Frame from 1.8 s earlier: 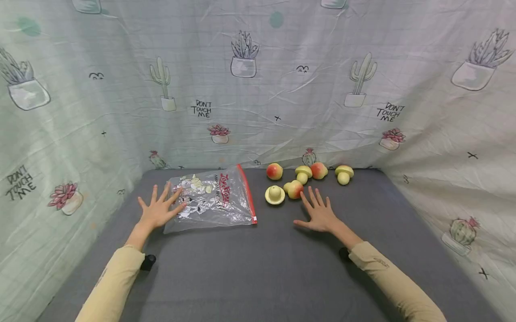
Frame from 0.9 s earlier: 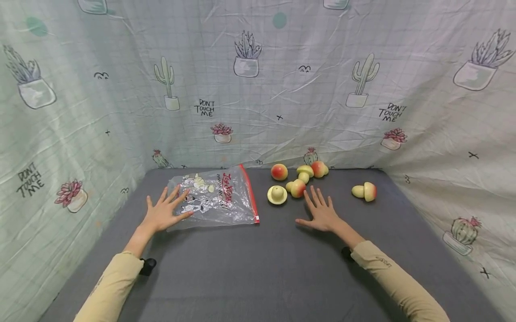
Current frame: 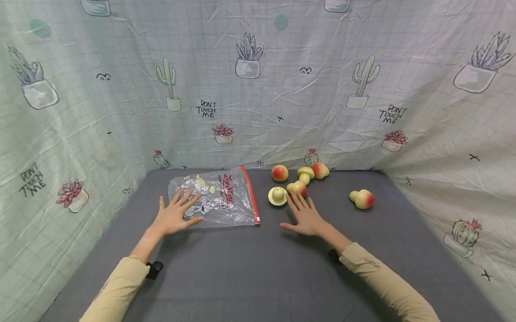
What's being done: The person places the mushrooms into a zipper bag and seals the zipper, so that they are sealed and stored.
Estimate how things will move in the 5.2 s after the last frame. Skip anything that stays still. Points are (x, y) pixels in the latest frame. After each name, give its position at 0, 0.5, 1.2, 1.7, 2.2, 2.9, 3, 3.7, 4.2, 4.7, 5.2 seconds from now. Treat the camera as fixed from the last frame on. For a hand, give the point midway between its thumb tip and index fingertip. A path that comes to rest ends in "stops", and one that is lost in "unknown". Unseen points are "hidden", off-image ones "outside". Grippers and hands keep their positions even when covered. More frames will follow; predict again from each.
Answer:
left hand: (199, 206) (209, 207) (225, 203) (237, 202) (245, 203) (247, 208) (247, 209) (246, 212) (245, 213) (245, 213) (240, 215)
right hand: (282, 210) (272, 209) (261, 202) (255, 202) (252, 203) unknown

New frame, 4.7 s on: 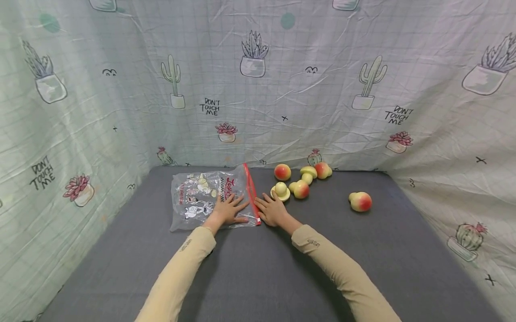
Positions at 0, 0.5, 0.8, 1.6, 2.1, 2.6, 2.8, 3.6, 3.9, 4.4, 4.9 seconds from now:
left hand: (247, 211) (242, 213) (237, 211) (244, 206) (244, 209) (240, 211) (238, 212) (237, 206) (238, 206) (237, 204) (233, 206)

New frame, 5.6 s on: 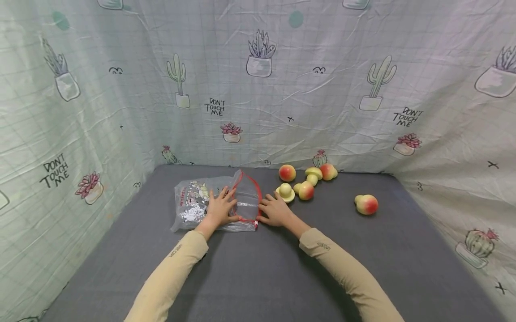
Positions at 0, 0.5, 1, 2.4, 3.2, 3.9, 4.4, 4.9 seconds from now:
right hand: (256, 214) (260, 211) (280, 208) (346, 197) (357, 196) (357, 202) (357, 203) (350, 203)

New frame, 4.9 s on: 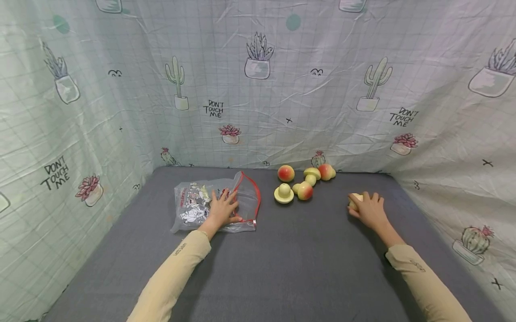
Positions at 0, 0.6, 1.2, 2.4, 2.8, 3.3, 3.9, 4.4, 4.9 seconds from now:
yellow toy mushroom with red cap: (357, 202) (344, 198) (329, 194) (286, 192) (271, 193) (263, 194) (254, 198) (254, 202) (255, 203)
left hand: (238, 212) (238, 212) (239, 211) (239, 211) (239, 211) (239, 211) (239, 213) (239, 218) (245, 225)
right hand: (348, 202) (333, 199) (319, 200) (278, 196) (262, 193) (255, 192) (253, 199) (255, 204) (257, 205)

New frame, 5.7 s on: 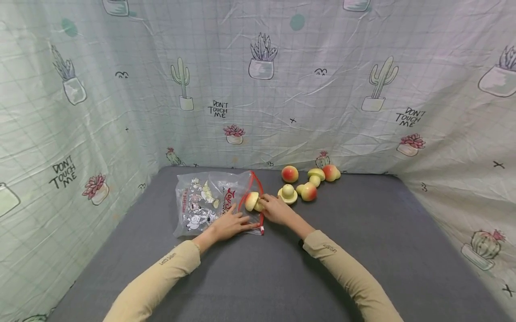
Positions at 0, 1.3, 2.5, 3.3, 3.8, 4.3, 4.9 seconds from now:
yellow toy mushroom with red cap: (254, 202) (245, 201) (240, 201) (232, 199) (229, 198) (226, 197) (225, 197)
right hand: (258, 207) (251, 212) (248, 208) (243, 208) stops

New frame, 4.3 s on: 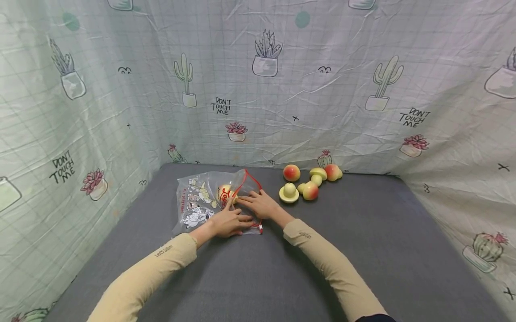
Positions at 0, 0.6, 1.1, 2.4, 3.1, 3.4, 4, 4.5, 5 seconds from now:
right hand: (242, 207) (244, 207) (251, 205) (284, 196) (300, 192) (303, 189) (306, 184) (303, 186) (301, 191)

